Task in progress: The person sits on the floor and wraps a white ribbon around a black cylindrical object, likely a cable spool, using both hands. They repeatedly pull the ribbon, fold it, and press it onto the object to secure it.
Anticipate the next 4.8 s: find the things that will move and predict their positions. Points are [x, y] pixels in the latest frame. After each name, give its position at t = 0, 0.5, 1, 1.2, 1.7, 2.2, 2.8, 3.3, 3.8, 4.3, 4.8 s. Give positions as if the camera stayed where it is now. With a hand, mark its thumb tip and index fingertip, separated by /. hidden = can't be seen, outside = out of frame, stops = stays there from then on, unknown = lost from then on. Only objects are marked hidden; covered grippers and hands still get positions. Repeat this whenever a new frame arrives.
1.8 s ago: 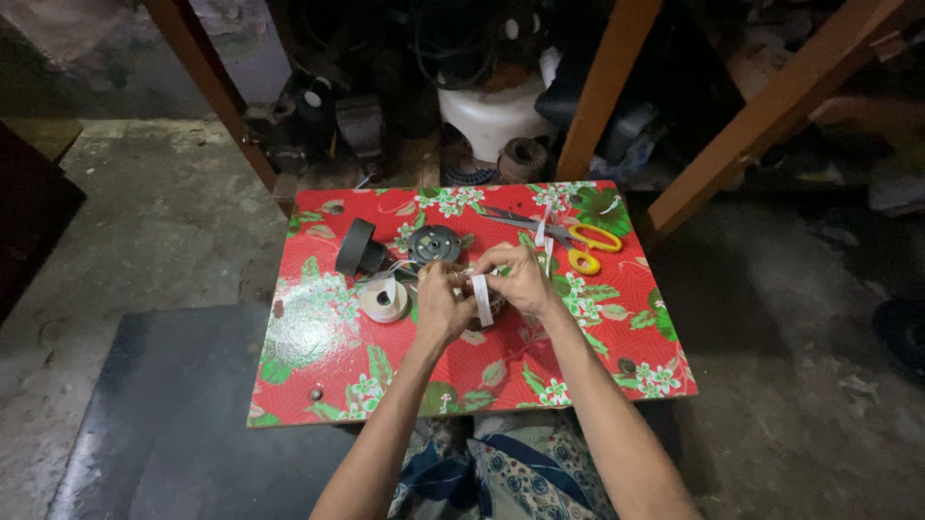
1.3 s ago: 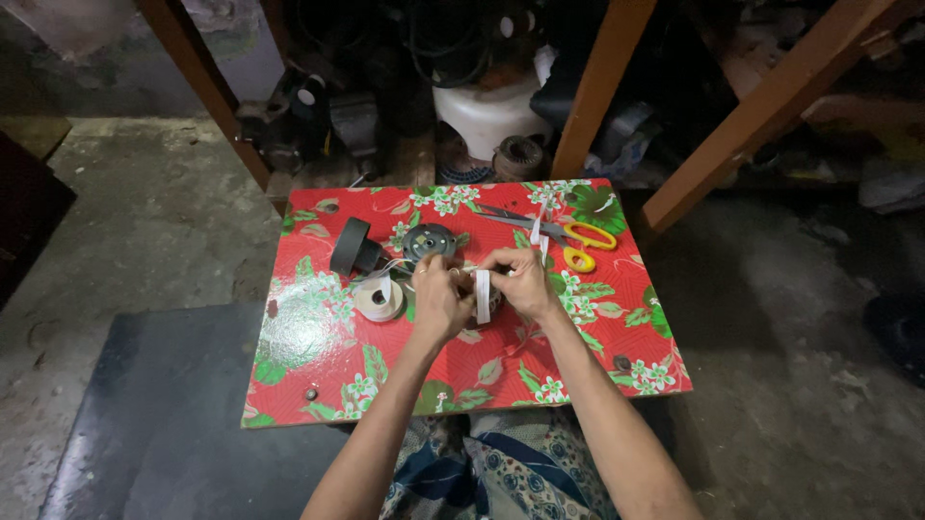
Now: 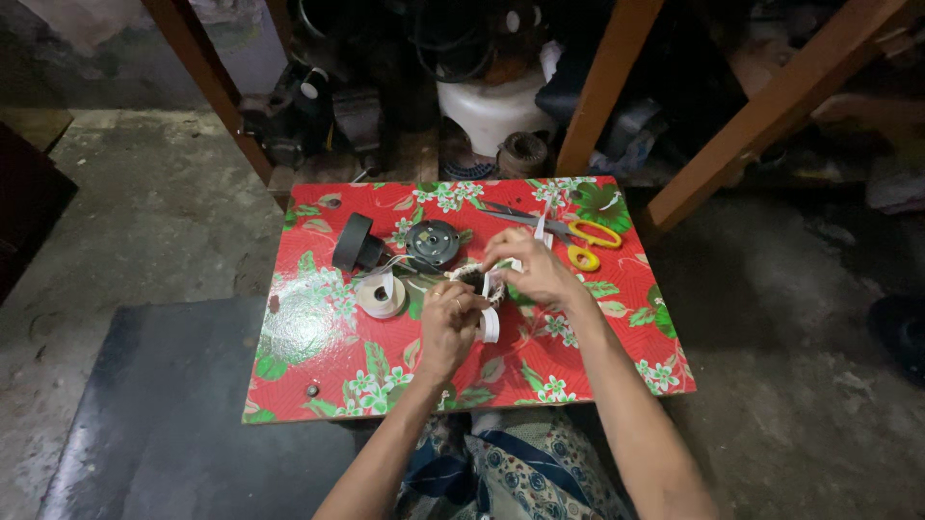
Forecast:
right hand: [493, 279]/[486, 268] [494, 295]/[488, 287] [494, 297]/[490, 285] [497, 301]/[494, 287] [505, 281]/[499, 275] [502, 266]/[495, 258] [500, 292]/[483, 282] [494, 297]/[486, 286] [495, 296]/[482, 283] [491, 294]/[488, 286] [484, 289]/[487, 279]

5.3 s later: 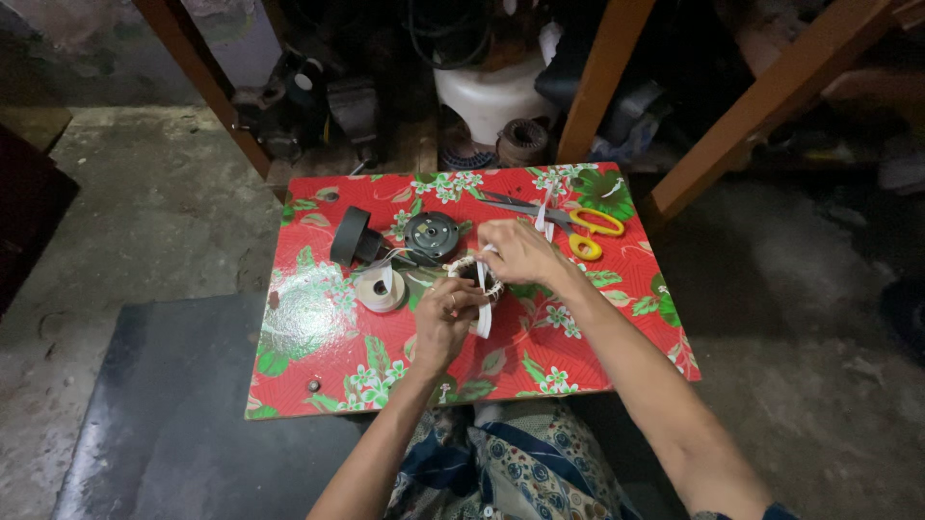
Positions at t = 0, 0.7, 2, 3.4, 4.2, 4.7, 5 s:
white ribbon strip: [483, 289] [480, 272] [481, 265] [482, 276] [480, 271] [479, 264] [479, 262]
right hand: [479, 255]/[486, 247] [478, 244]/[479, 240] [501, 265]/[497, 261] [485, 278]/[489, 262] [476, 246]/[484, 234] [474, 240]/[482, 228] [473, 239]/[484, 225]

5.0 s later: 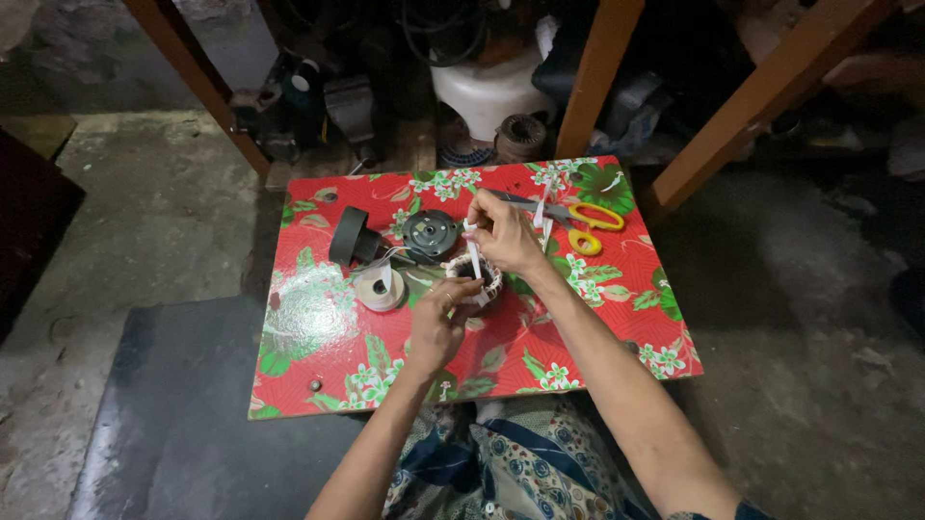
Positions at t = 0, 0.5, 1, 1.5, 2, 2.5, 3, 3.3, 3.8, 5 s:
left hand: [472, 307]/[479, 282] [477, 306]/[479, 277] [465, 275]/[456, 254] [474, 274]/[476, 265] [471, 268]/[469, 256] [466, 237]/[465, 235] [465, 232]/[463, 231] [464, 234]/[463, 232] [463, 235]/[461, 232] [494, 286]/[462, 233]
right hand: [468, 234]/[478, 220] [470, 225]/[481, 213] [466, 235]/[471, 218] [463, 226]/[463, 216] [460, 228]/[462, 217] [476, 236]/[484, 234] [467, 279]/[479, 265] [476, 280]/[474, 267] [479, 280]/[480, 268] [468, 257]/[480, 261]

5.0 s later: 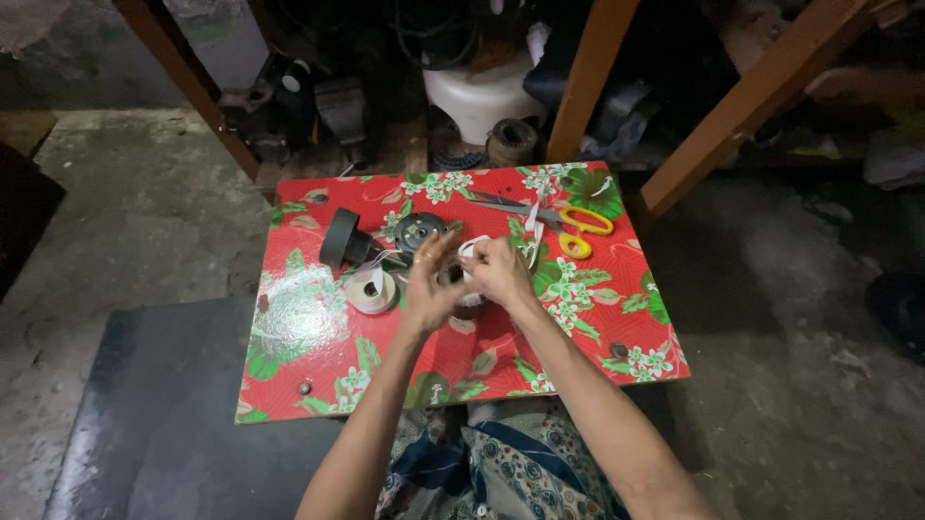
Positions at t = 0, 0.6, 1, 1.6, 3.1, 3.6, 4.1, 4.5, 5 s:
white ribbon strip: [470, 253] [470, 264] [471, 262] [473, 260] [472, 250] [496, 246] [498, 248] [503, 249] [551, 209]
left hand: [487, 290]/[455, 237] [489, 303]/[467, 256] [491, 306]/[469, 250] [492, 306]/[471, 250] [478, 265]/[456, 269] [466, 252]/[456, 255] [464, 245]/[452, 246] stops
right hand: [461, 261]/[473, 265] [464, 255]/[474, 260] [465, 249]/[477, 256] [467, 245]/[481, 257] [493, 237]/[485, 235] [497, 284]/[490, 266] [501, 285]/[499, 273] [524, 270]/[528, 266] [582, 142]/[586, 146]

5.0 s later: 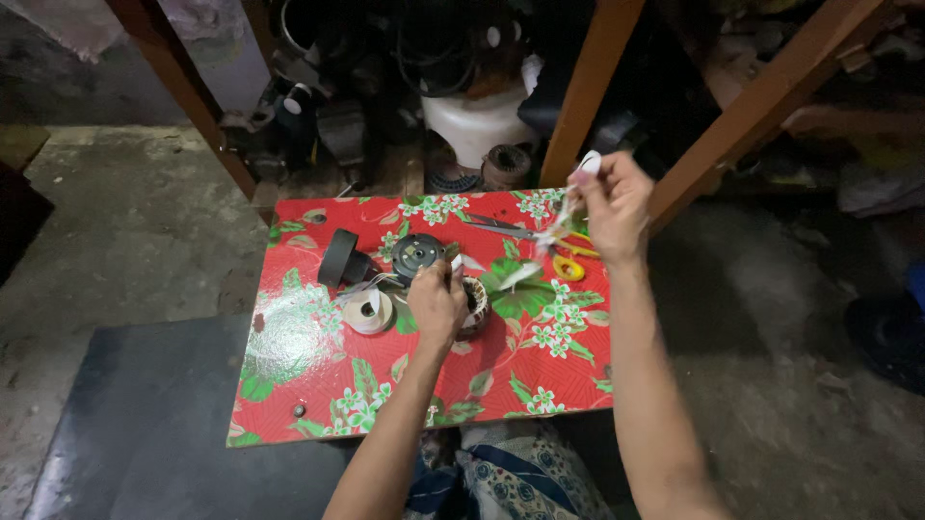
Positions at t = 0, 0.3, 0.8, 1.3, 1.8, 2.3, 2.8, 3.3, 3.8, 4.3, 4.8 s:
white ribbon strip: [549, 235] [550, 239] [513, 292] [535, 263] [457, 257] [477, 179] [490, 152] [480, 210] [506, 287] [523, 292] [530, 295]
right hand: [580, 173]/[584, 177] [551, 185]/[557, 189] [509, 247]/[520, 249] [451, 248]/[468, 272] [457, 230]/[456, 231] [478, 118]/[469, 120] [488, 65]/[495, 53] [499, 187]/[493, 169] [525, 285]/[530, 281] [550, 270]/[550, 260] [558, 266]/[560, 261]

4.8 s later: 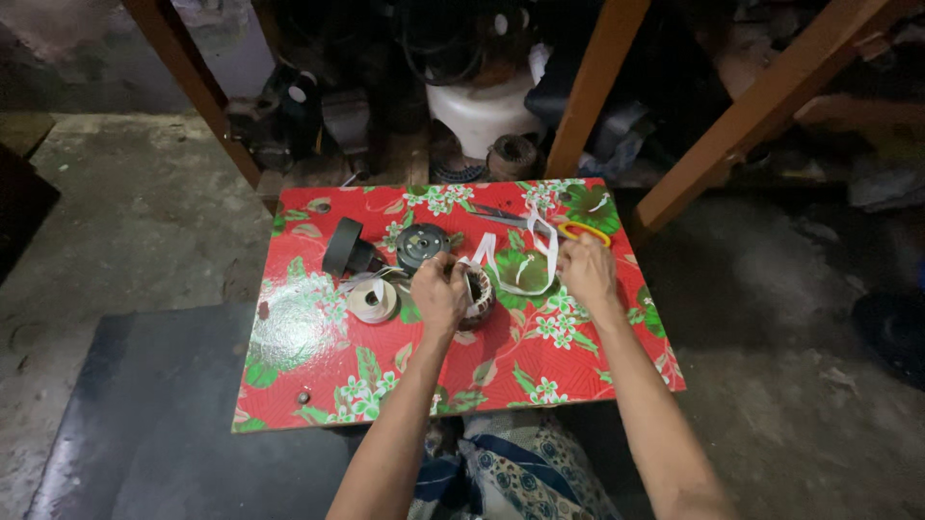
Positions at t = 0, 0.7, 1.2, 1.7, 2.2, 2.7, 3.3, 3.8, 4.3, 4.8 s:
right hand: [563, 257]/[566, 253] [570, 249]/[573, 244] [503, 318]/[505, 324] [516, 343]/[513, 327] [517, 339]/[519, 334] [512, 329]/[516, 326] [506, 329]/[511, 325] [510, 329]/[517, 325] [509, 326]/[516, 325] [511, 333]/[515, 331]

